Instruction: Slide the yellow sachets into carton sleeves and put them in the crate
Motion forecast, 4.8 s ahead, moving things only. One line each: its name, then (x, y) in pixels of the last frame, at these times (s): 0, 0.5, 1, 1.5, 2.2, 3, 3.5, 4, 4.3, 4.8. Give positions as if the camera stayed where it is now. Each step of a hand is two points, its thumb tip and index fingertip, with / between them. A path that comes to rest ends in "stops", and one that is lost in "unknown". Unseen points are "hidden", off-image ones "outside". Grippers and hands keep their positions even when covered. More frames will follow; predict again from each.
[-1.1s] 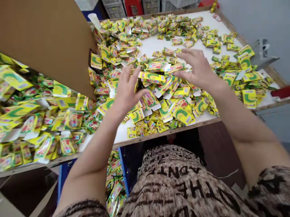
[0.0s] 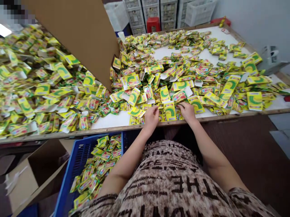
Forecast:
yellow carton sleeve: (170, 112) (172, 105) (153, 113) (148, 109) (154, 112) (161, 112) (163, 115) (160, 113) (160, 115) (144, 121)
bunch of yellow-green sachets: hidden (194, 99) (175, 107) (162, 115) (168, 111) (163, 104) hidden hidden hidden hidden
left hand: (158, 109)/(160, 106) (175, 112)/(171, 99) (155, 108)/(154, 107) (147, 106)/(147, 104) (153, 109)/(155, 108) (164, 114)/(165, 111) (160, 113)/(162, 109) (159, 109)/(159, 105) (159, 115)/(159, 111) (141, 115)/(141, 111)
right hand: (179, 105)/(177, 105) (193, 100)/(193, 100) (172, 109)/(173, 107) (161, 114)/(163, 111) (162, 111)/(166, 108) (159, 110)/(161, 112) (163, 113)/(162, 111) (160, 108)/(161, 107) (161, 112)/(162, 111) (184, 112)/(184, 109)

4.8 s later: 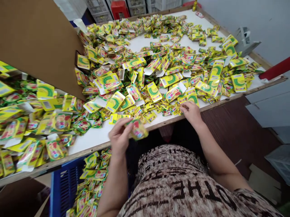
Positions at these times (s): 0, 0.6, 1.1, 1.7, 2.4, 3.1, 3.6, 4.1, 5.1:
yellow carton sleeve: (115, 101) (115, 101) (115, 101) (152, 116) stops
bunch of yellow-green sachets: hidden hidden hidden (171, 106) (153, 108) (152, 107) (153, 107) (154, 109) hidden
right hand: (179, 108)/(178, 105) (169, 110)/(173, 107) (162, 114)/(165, 110) (165, 107)/(166, 104) (156, 110)/(150, 109) (155, 108)/(154, 109) (155, 109)/(153, 109) (156, 111)/(157, 113) (153, 112)/(151, 109)

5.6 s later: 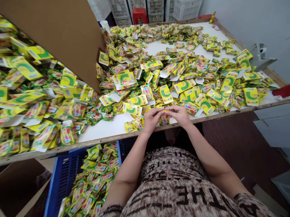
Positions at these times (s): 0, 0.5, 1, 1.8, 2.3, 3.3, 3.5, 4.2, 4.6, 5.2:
yellow carton sleeve: (164, 118) (151, 123) hidden hidden hidden hidden hidden hidden hidden hidden
yellow carton sleeve: (138, 100) (138, 100) (138, 100) (138, 100) (138, 100) (138, 100) (147, 108) (128, 105) stops
bunch of yellow-green sachets: hidden hidden hidden hidden hidden hidden hidden (185, 109) (169, 114) (184, 130)
left hand: (164, 112)/(164, 110) (147, 121)/(147, 116) (99, 193)/(100, 191) (132, 94)/(127, 88) (135, 86)/(131, 82) (177, 128)/(181, 117) (166, 123)/(166, 110) (163, 114)/(161, 113) (168, 116)/(163, 112) (174, 118)/(173, 121)
right hand: (165, 112)/(165, 109) (181, 113)/(178, 111) (166, 113)/(168, 106) (171, 110)/(172, 106) (173, 110)/(172, 108) (179, 105)/(179, 105) (180, 101)/(179, 99) (181, 109)/(181, 106) (169, 118)/(170, 115) (185, 130)/(185, 127)

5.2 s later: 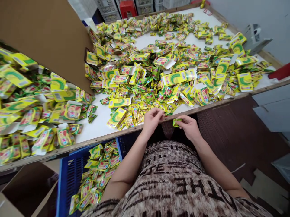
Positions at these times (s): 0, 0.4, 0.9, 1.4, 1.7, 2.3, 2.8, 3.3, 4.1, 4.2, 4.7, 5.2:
yellow carton sleeve: (117, 117) (117, 117) (117, 117) (117, 117) (118, 116) (153, 111) (163, 109) stops
bunch of yellow-green sachets: (176, 122) (184, 113) (169, 111) (169, 116) (164, 104) (172, 105) (163, 105) (164, 105) hidden hidden hidden hidden
left hand: (164, 111)/(164, 115) (173, 106)/(171, 105) (168, 112)/(164, 112) (150, 113)/(151, 111) (121, 123)/(112, 114) (154, 113)/(150, 108) (165, 110)/(163, 106) (165, 109)/(166, 105) (161, 107)/(165, 104) (162, 108)/(165, 105) (161, 104)/(161, 101) (165, 108)/(165, 105)
right hand: (176, 122)/(177, 120) (183, 113)/(184, 110) (168, 111)/(171, 109) (167, 116)/(168, 115) (161, 104)/(166, 106) (170, 103)/(173, 101) (167, 106)/(163, 106) (168, 103)/(165, 106) (170, 104)/(169, 103) (170, 107)/(170, 105) (166, 104)/(165, 102) (167, 105)/(167, 104)

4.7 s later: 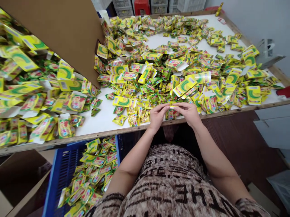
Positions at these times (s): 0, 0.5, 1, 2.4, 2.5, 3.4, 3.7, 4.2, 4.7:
yellow carton sleeve: hidden hidden hidden (164, 97) (164, 97) (165, 103) (165, 105) (165, 108) (170, 108)
bunch of yellow-green sachets: hidden hidden hidden hidden hidden hidden hidden (184, 100) (177, 106)
left hand: (170, 107)/(170, 104) (173, 112)/(174, 108) (172, 115)/(174, 108) (120, 125)/(120, 121) (146, 114)/(148, 112) (161, 115)/(159, 105) (173, 105)/(167, 95) (169, 114)/(168, 107) (171, 109)/(167, 106)
right hand: (174, 108)/(173, 105) (175, 109)/(175, 107) (175, 111)/(175, 110) (161, 107)/(160, 108) (163, 106)/(161, 105) (162, 114)/(163, 106) (164, 115)/(162, 111) (181, 97)/(183, 95) (174, 106)/(175, 106)

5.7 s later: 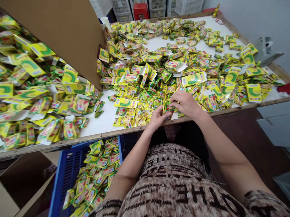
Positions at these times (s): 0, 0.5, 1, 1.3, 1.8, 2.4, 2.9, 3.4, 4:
yellow carton sleeve: (167, 112) (166, 112) (168, 113) (169, 114) (167, 112) (167, 115) (129, 154) hidden hidden
left hand: (173, 113)/(168, 112) (167, 111)/(167, 110) (164, 110)/(169, 110) (167, 113)/(168, 112) (166, 109)/(166, 106) (167, 115)/(168, 111) (131, 147)/(133, 144) (90, 173)/(95, 174) (120, 102)/(113, 100)
right hand: (170, 103)/(170, 105) (169, 106)/(170, 108) (174, 108)/(172, 106) (170, 113)/(168, 108) (169, 108)/(168, 106) (171, 112)/(168, 112) (162, 92)/(164, 93) (158, 100)/(159, 98) (159, 102)/(157, 98)

